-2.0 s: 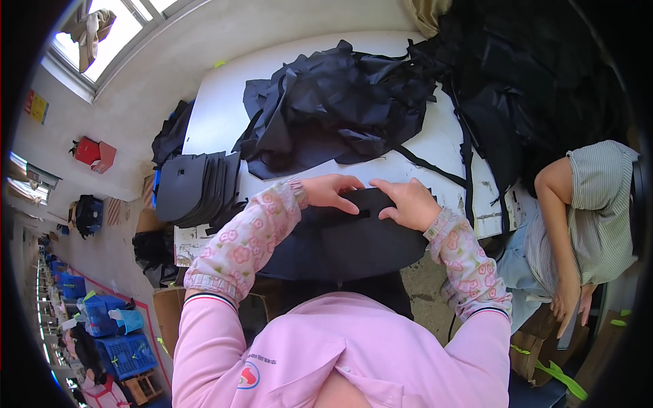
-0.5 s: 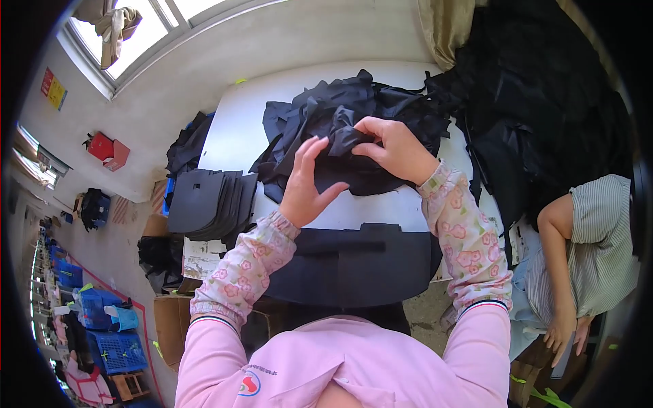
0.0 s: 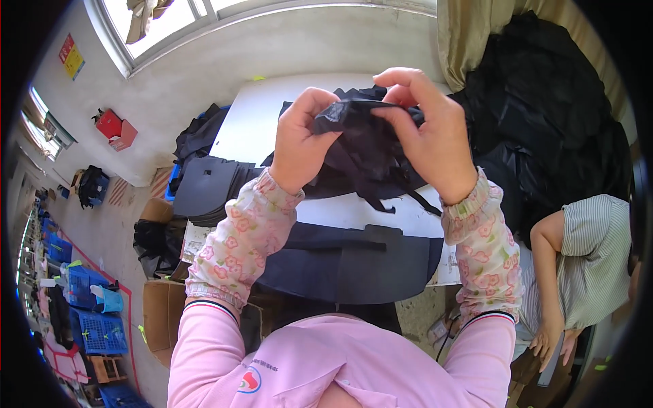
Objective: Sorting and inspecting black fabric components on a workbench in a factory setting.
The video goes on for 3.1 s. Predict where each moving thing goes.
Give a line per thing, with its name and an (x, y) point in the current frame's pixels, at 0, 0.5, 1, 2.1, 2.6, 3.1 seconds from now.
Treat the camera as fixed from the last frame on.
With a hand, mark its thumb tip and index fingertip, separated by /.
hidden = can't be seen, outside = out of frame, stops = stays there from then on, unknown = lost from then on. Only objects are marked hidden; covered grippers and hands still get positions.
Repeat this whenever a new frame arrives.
long black fabric piece with strap: (362, 143) (332, 165) (295, 223) (327, 286) (328, 265) (319, 266)
left hand: (347, 123)/(342, 104) (330, 125)/(324, 117) (223, 188)/(222, 179) (210, 266)/(211, 257) (240, 251)/(237, 238) (220, 234)/(217, 235)
right hand: (387, 111)/(383, 81) (362, 128)/(364, 101) (410, 271)/(406, 261) (436, 303)/(427, 294) (412, 249)/(410, 238) (379, 295)/(370, 259)

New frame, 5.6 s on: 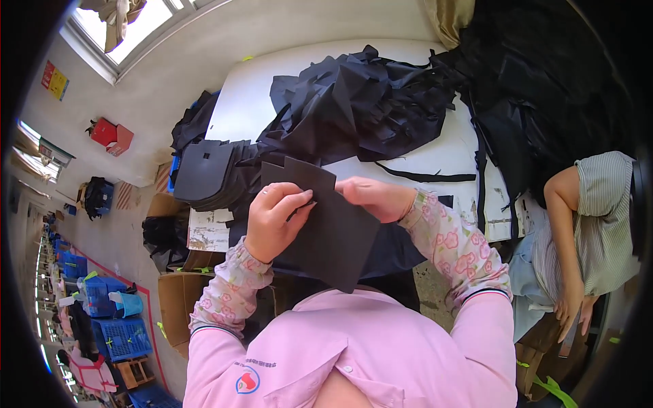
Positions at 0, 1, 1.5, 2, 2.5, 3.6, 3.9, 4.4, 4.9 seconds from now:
black rounded foam panel: (324, 224) (379, 233) (378, 235) (382, 238) stops
long black fabric piece with strap: (301, 135) (301, 135) (301, 135) (295, 148) (258, 154) (280, 140) (270, 217) (213, 244) (189, 221)
left hand: (308, 205)/(307, 195) (344, 212)/(347, 186) (370, 227)/(386, 206) (280, 173)/(274, 146) (235, 120)/(236, 127) (270, 137)/(268, 116) (205, 205)/(209, 190) (210, 194)/(201, 196) (173, 182)/(167, 183)
right hand: (337, 195)/(318, 205) (396, 219)/(389, 190) (397, 222)/(391, 192) (411, 201)/(415, 177) (319, 171)/(315, 146) (361, 111)/(339, 97) (411, 248)/(399, 246) (326, 298)/(312, 266) (285, 180)/(291, 148)

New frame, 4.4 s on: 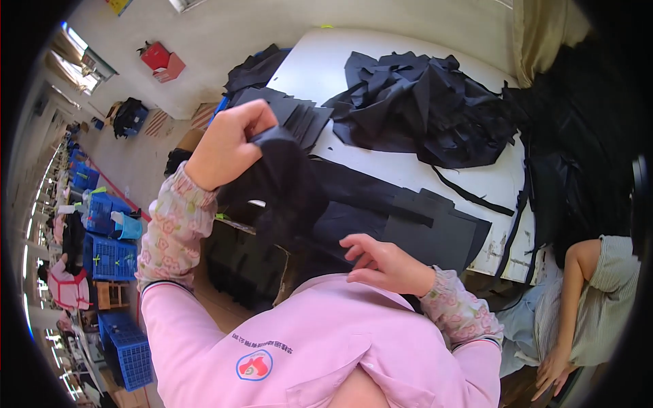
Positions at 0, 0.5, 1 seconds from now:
long black fabric piece with strap: (278, 189) (282, 145) (344, 228)
left hand: (275, 139)/(264, 137) (253, 109)/(243, 108) (226, 184)/(225, 175)
right hand: (354, 281)/(349, 245) (350, 151)/(370, 123) (444, 258)/(442, 247)

